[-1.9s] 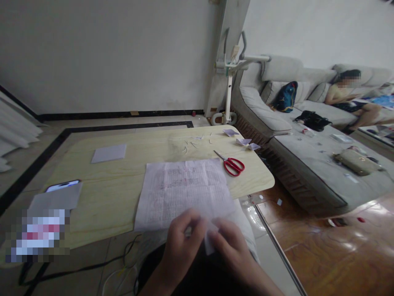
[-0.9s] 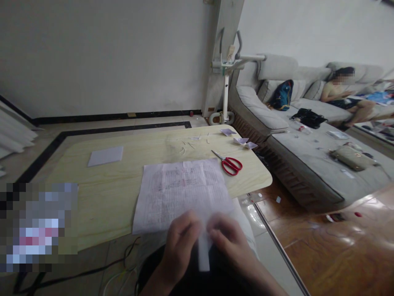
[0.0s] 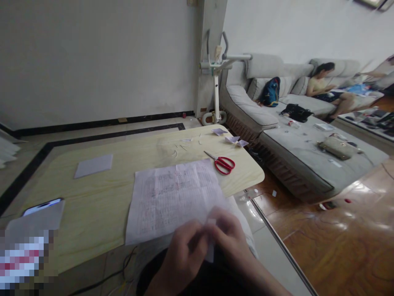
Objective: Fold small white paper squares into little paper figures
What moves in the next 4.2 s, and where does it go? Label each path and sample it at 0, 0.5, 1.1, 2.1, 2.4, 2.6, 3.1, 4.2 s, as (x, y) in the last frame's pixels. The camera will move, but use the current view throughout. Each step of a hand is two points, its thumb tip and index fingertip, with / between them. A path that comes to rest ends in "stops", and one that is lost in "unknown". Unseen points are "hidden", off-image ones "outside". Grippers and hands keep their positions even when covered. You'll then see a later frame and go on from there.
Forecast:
small folded white paper: (211, 238) (211, 228) (216, 231) (214, 240) (206, 229) (200, 231) (206, 230) (201, 229)
left hand: (208, 232)/(209, 246) (206, 231)/(208, 244) (211, 233)/(210, 245) (209, 236)/(211, 240) (202, 232)/(204, 243) (197, 229)/(199, 237) (199, 230)/(202, 238) (196, 224)/(198, 239)
right hand: (206, 223)/(212, 231) (211, 221)/(213, 230) (211, 230)/(212, 235) (209, 240)/(211, 243) (215, 225)/(220, 232) (215, 225)/(220, 232) (209, 230)/(212, 235) (214, 226)/(210, 231)

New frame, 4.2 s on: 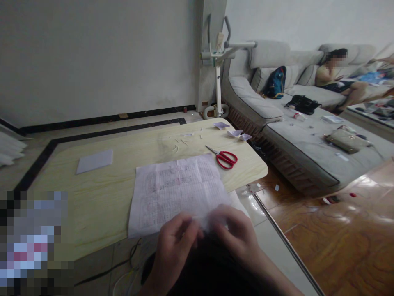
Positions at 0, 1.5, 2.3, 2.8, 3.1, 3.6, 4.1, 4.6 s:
small folded white paper: (203, 224) (203, 225) (209, 225) (210, 215) (208, 219) (208, 219) (204, 213) (212, 220)
left hand: (197, 219)/(200, 234) (194, 220)/(202, 227) (197, 216)/(200, 228) (204, 220)/(207, 214) (201, 219)/(203, 235) (204, 222)/(202, 242) (201, 221)/(200, 212) (213, 234)/(212, 221)
right hand: (216, 222)/(211, 227) (211, 219)/(212, 228) (205, 237)/(205, 223) (215, 219)/(211, 213) (211, 214)/(215, 219) (211, 216)/(217, 228) (207, 214)/(211, 224) (206, 228)/(213, 233)

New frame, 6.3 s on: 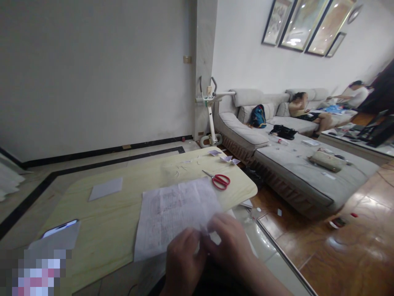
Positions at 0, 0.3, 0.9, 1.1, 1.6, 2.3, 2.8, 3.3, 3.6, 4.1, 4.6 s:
small folded white paper: (204, 230) (200, 234) (203, 237) (204, 240) (206, 245) (209, 247) (208, 251) (209, 258) (211, 243) (205, 239) (203, 237)
left hand: (200, 236)/(201, 247) (196, 238)/(197, 250) (194, 242)/(197, 243) (197, 248)/(200, 237) (201, 251)/(203, 246) (197, 255)/(205, 244) (205, 258)/(205, 255) (206, 261)/(202, 268) (204, 250)/(201, 254) (195, 244)/(200, 233) (192, 239)/(199, 232)
right hand: (209, 231)/(210, 238) (203, 232)/(208, 244) (212, 237)/(212, 243) (213, 241)/(212, 247) (215, 246)/(214, 250) (214, 247)/(210, 250) (213, 249)/(212, 252) (215, 260)/(212, 261) (217, 243)/(217, 245) (214, 243)/(209, 243) (215, 243)/(213, 245)

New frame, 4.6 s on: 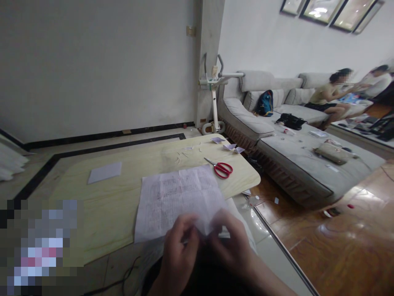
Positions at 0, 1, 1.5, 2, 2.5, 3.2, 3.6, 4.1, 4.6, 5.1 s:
left hand: (193, 227)/(199, 221) (193, 228)/(196, 231) (201, 228)/(202, 240) (198, 228)/(200, 239) (198, 228)/(201, 238) (200, 229)/(201, 239) (202, 227)/(204, 234) (200, 229)/(203, 237) (202, 226)/(204, 236) (202, 226)/(203, 236)
right hand: (216, 231)/(215, 235) (212, 227)/(215, 227) (211, 233)/(207, 232) (211, 234)/(204, 230) (209, 228)/(203, 219) (213, 231)/(207, 226) (210, 231)/(205, 223) (212, 233)/(208, 219) stops

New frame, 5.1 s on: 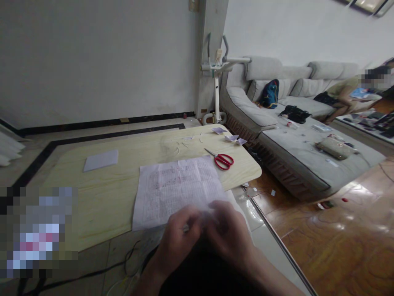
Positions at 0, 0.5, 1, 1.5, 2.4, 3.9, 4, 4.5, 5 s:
left hand: (201, 217)/(202, 227) (201, 219)/(202, 229) (201, 221)/(203, 230) (200, 218)/(198, 210) (197, 207)/(200, 207) (203, 221)/(213, 215) (204, 221)/(214, 217) (201, 218)/(209, 210) (202, 217)/(207, 217)
right hand: (209, 222)/(208, 210) (214, 223)/(208, 218) (212, 222)/(212, 230) (210, 221)/(210, 212) (208, 220)/(205, 215) (210, 231)/(205, 237) (211, 233)/(205, 237) (209, 232)/(205, 239) (210, 229)/(207, 232)

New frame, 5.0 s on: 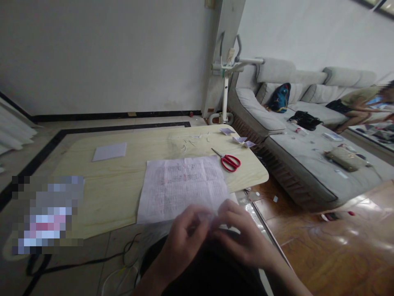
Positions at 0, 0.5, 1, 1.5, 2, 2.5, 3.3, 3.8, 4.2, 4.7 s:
left hand: (209, 217)/(214, 218) (206, 216)/(208, 205) (204, 213)/(206, 210) (208, 216)/(209, 210) (209, 218)/(208, 209) (205, 214)/(207, 209) (201, 214)/(208, 213) (202, 218)/(208, 216) (202, 219)/(210, 215) (206, 212)/(210, 213)
right hand: (216, 231)/(213, 233) (214, 218)/(214, 223) (216, 219)/(218, 227) (215, 217)/(220, 227) (213, 216)/(217, 228) (212, 217)/(218, 230) (214, 211)/(208, 209) (211, 210)/(210, 216) (212, 211)/(213, 217) (212, 209)/(215, 217)

